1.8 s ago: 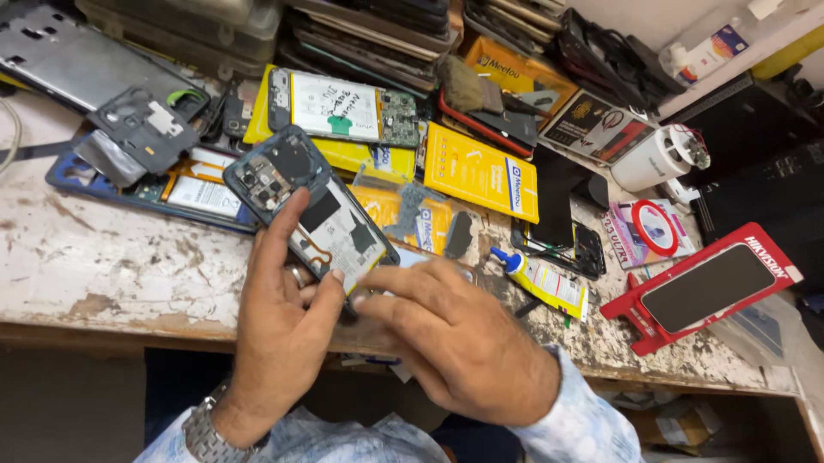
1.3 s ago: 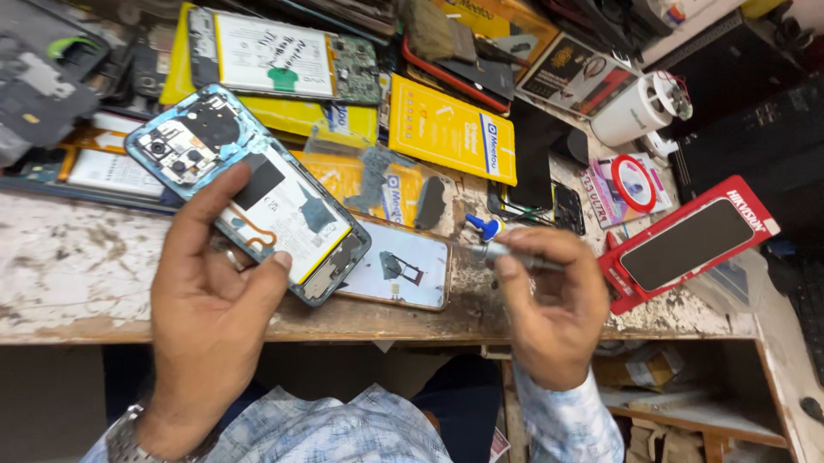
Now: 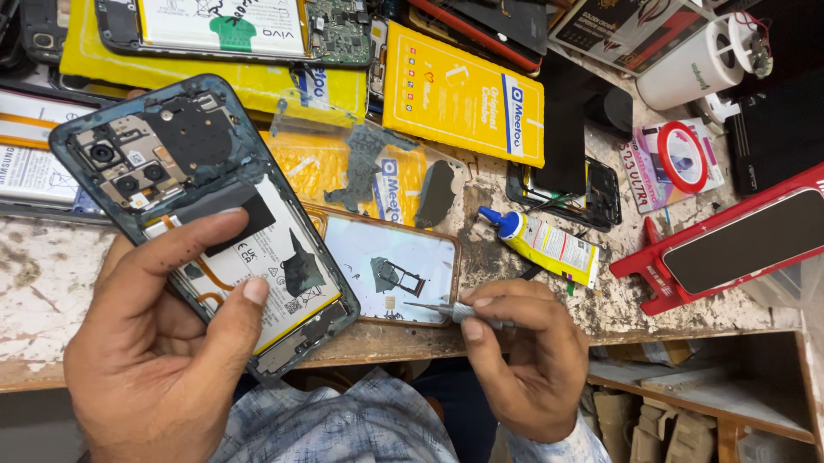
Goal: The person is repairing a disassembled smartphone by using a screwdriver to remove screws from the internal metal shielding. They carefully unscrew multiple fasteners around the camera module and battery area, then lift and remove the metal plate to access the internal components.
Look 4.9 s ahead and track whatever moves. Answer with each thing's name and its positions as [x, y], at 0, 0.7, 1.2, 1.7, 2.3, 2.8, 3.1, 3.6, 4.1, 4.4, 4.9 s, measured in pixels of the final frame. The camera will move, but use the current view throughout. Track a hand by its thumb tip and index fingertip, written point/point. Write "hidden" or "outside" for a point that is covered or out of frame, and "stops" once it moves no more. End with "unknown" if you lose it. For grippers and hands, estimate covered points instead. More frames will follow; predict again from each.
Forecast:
opened dark blue smartphone with exposed cameras and battery: [212, 225] [222, 240] [249, 283] [258, 285] [259, 285] [263, 282] [264, 282] [272, 291] [270, 290] [272, 296] [259, 293]
silver precision screwdriver: [474, 315] [477, 293] [418, 291] [404, 302] [402, 304] [400, 309] [386, 288] [269, 276] [186, 299] [204, 300] [159, 303]
left hand: [255, 283]/[233, 218] [265, 294]/[254, 239] [290, 319]/[289, 276] [287, 314]/[289, 294] [283, 313]/[286, 292] [283, 304]/[289, 286] [280, 318]/[290, 300] [285, 323]/[283, 314] [278, 321]/[286, 311] [279, 321]/[283, 310] [271, 324]/[279, 313]
right hand: [474, 322]/[489, 311] [477, 300]/[499, 287] [420, 297]/[454, 278] [406, 311]/[438, 292] [402, 314]/[433, 298] [400, 317]/[428, 305] [394, 299]/[423, 292] [296, 285]/[293, 281] [213, 332]/[193, 258] [219, 321]/[239, 269] [194, 349]/[214, 281]

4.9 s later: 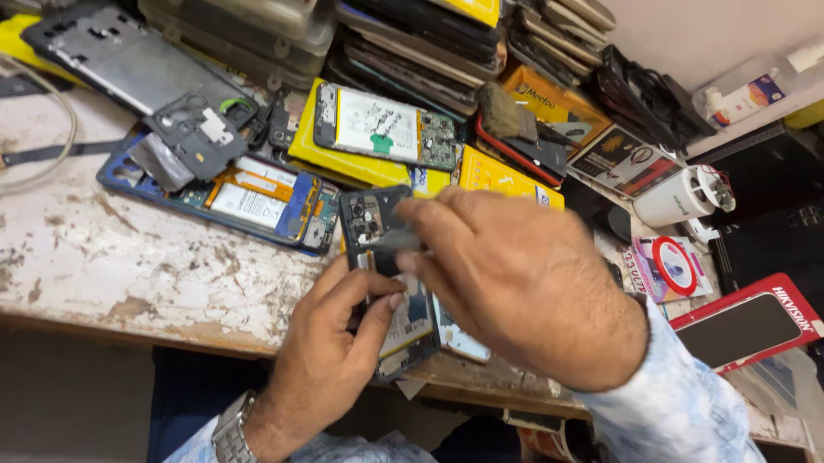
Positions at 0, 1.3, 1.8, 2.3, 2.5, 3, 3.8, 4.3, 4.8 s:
opened dark blue smartphone with exposed cameras and battery: [389, 280] [392, 283] [394, 284] [396, 285] [395, 284] [400, 287] [400, 295] [400, 294] [401, 306]
silver precision screwdriver: [403, 239] [456, 242] [467, 313] [460, 314] [459, 312] [480, 287] [452, 255] [431, 231] hidden
left hand: [394, 301]/[398, 296] [396, 293]/[396, 289] [399, 297]/[401, 288] [400, 299]/[404, 291] [399, 298]/[403, 290] [404, 301]/[412, 277] [401, 309]/[412, 281] stops
right hand: [414, 262]/[426, 234] [465, 265]/[467, 242] [475, 330]/[491, 318] [461, 329]/[475, 318] [461, 332]/[473, 317] [479, 300]/[493, 289] [424, 260]/[428, 238] [420, 246]/[449, 228] [417, 269]/[413, 232]

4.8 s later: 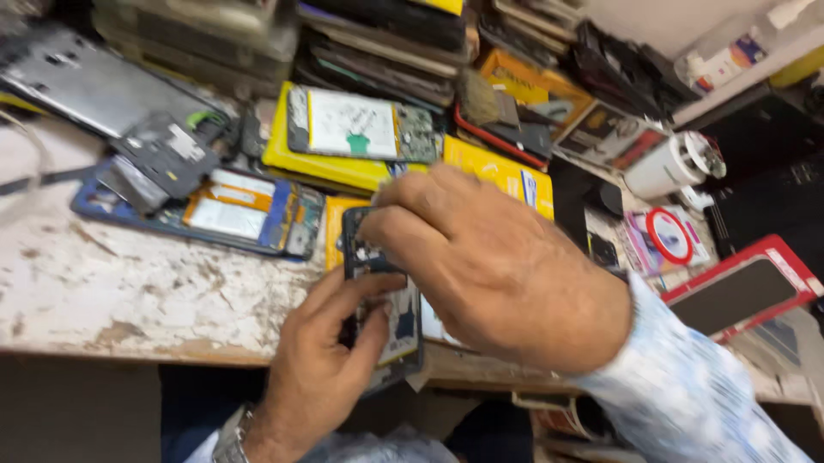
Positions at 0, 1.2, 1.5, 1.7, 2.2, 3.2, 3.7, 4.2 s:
opened dark blue smartphone with exposed cameras and battery: [384, 296] [377, 291] [374, 285] [381, 288] [379, 288] [379, 277] [385, 285] [384, 287]
silver precision screwdriver: hidden hidden hidden [388, 225] [427, 256] [481, 299] [461, 307] [460, 310]
left hand: [378, 305]/[394, 275] [380, 298]/[384, 271] [379, 299]/[381, 272] [379, 300]/[388, 271] [377, 301]/[386, 270] [395, 296]/[399, 277] stops
right hand: [389, 259]/[380, 220] [378, 245]/[365, 196] [389, 252]/[380, 212] [396, 246]/[379, 213] [385, 247]/[381, 225] [483, 313]/[499, 302] [460, 320]/[478, 307] [458, 325]/[477, 312]

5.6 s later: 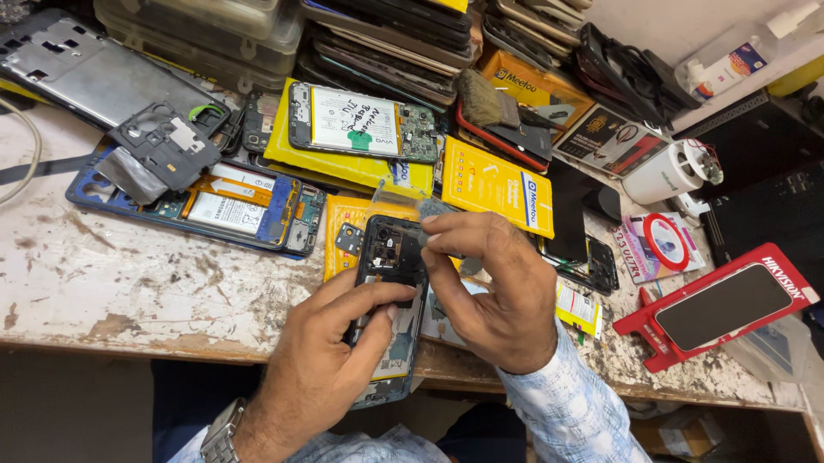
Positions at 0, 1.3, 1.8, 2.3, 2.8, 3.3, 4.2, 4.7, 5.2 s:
opened dark blue smartphone with exposed cameras and battery: [386, 310] [387, 306] [383, 314] [381, 307] [382, 293] [382, 293] [388, 307] stops
silver precision screwdriver: [426, 239] [420, 223] [407, 233] [401, 222] [522, 328] [518, 332] [470, 314] stops
left hand: [389, 314]/[406, 293] [381, 314]/[402, 295] [378, 316]/[399, 296] [380, 314]/[398, 295] [382, 308]/[395, 283] [383, 301]/[395, 281] [394, 309]/[397, 299] stops
right hand: [432, 254]/[445, 239] [414, 244]/[450, 226] [405, 240]/[442, 228] [401, 245]/[420, 213] [519, 329]/[527, 316] [516, 334]/[526, 324] [479, 321]/[490, 306] stops

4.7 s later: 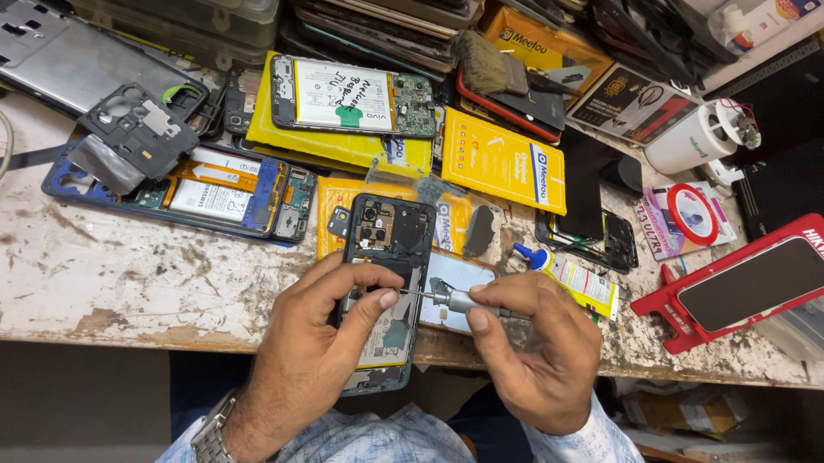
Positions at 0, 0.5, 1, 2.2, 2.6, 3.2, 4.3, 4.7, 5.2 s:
opened dark blue smartphone with exposed cameras and battery: [382, 295] [384, 296] [385, 297] [381, 304] [381, 307] [379, 306] [381, 295] [366, 276] [360, 265]
silver precision screwdriver: [469, 302] [469, 302] [473, 295] [435, 228] [413, 224] [416, 209] [394, 206] [509, 231] [498, 309]
left hand: [388, 297]/[393, 285] [389, 296]/[392, 287] [389, 295]/[391, 289] [389, 304]/[400, 295] [387, 307]/[396, 297] [384, 309]/[393, 299] [384, 296]/[387, 287] [366, 288]/[372, 274] [370, 288]/[377, 277]
right hand: [477, 310]/[488, 294] [478, 310]/[489, 295] [485, 302]/[496, 288] [435, 259]/[434, 205] [417, 249]/[411, 200] [413, 238]/[394, 174] [382, 211]/[359, 169] [494, 244]/[518, 216] [493, 318]/[520, 305]

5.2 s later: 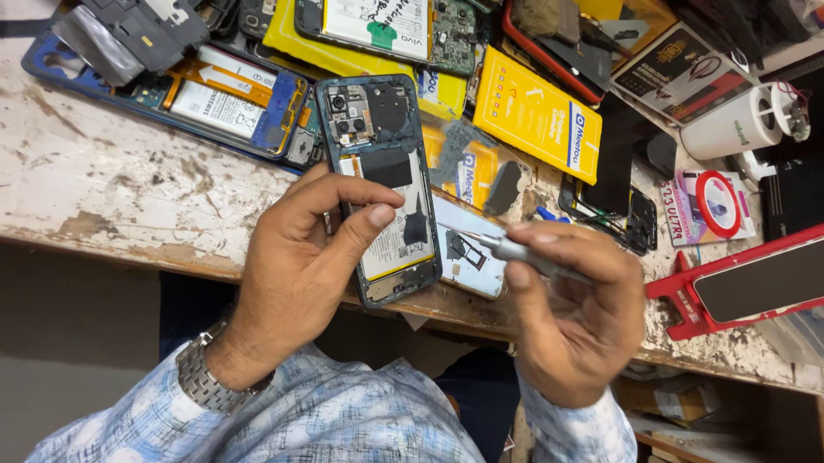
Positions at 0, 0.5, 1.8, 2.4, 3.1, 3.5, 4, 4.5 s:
opened dark blue smartphone with exposed cameras and battery: [380, 188] [380, 188] [383, 186] [353, 145] [291, 194] [350, 127] [369, 150] [370, 159]
silver precision screwdriver: [525, 255] [482, 221] [473, 218] [622, 275] [641, 352] [599, 245] [507, 266] [487, 264]
left hand: [389, 214]/[397, 204] [390, 214]/[398, 205] [392, 215]/[400, 195] [370, 202]/[355, 135] [345, 208]/[296, 138] [375, 192]/[336, 115] [387, 198]/[362, 111] [383, 206]/[368, 122]
right hand: [517, 263]/[551, 252] [475, 236]/[503, 212] [469, 235]/[493, 206] [626, 284]/[662, 288] [648, 326]/[637, 312] [609, 245]/[655, 241] [510, 283]/[537, 270] [487, 280]/[508, 266]

